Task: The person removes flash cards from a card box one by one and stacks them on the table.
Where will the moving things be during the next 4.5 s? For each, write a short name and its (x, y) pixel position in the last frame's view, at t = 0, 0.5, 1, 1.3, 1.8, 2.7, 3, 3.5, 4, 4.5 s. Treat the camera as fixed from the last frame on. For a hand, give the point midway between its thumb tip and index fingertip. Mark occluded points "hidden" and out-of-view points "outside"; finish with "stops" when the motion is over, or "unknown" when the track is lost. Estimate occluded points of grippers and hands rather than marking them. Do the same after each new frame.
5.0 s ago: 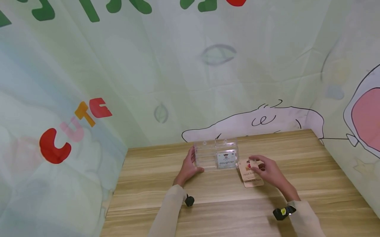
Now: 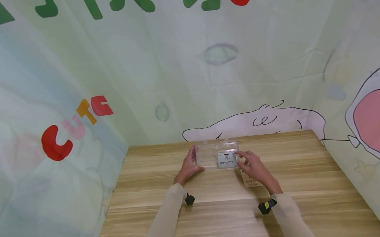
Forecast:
light blue "daughter" flash card: (227, 159) (227, 160) (227, 160) (227, 160) (227, 161) (227, 160) (228, 160) (234, 160) (240, 161) (248, 166)
right hand: (228, 157) (227, 157) (227, 157) (227, 157) (227, 158) (224, 159) (225, 158) (227, 154) (234, 155) (241, 160)

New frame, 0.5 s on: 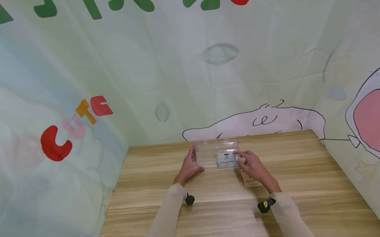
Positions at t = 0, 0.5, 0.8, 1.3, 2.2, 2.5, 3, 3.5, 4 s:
light blue "daughter" flash card: (227, 160) (227, 160) (227, 160) (227, 161) (227, 160) (228, 160) (234, 159) (240, 161) (247, 166)
right hand: (227, 156) (227, 157) (227, 157) (227, 158) (224, 159) (225, 158) (227, 154) (234, 155) (241, 160)

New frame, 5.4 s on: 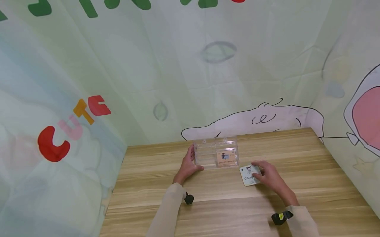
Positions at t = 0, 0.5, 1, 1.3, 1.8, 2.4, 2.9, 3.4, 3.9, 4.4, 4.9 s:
right hand: (244, 168) (244, 169) (244, 169) (244, 170) (244, 170) (246, 164) (240, 157) (231, 156) (225, 157) stops

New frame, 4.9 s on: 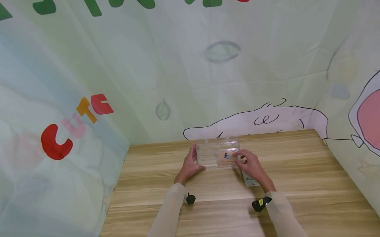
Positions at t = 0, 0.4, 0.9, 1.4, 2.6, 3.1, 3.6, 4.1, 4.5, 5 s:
orange flash card with a blue figure: (229, 158) (230, 158) (234, 157) (240, 157) (252, 170) (253, 174) stops
right hand: (226, 158) (227, 156) (230, 153) (235, 153) (248, 163) (248, 167) (247, 170) stops

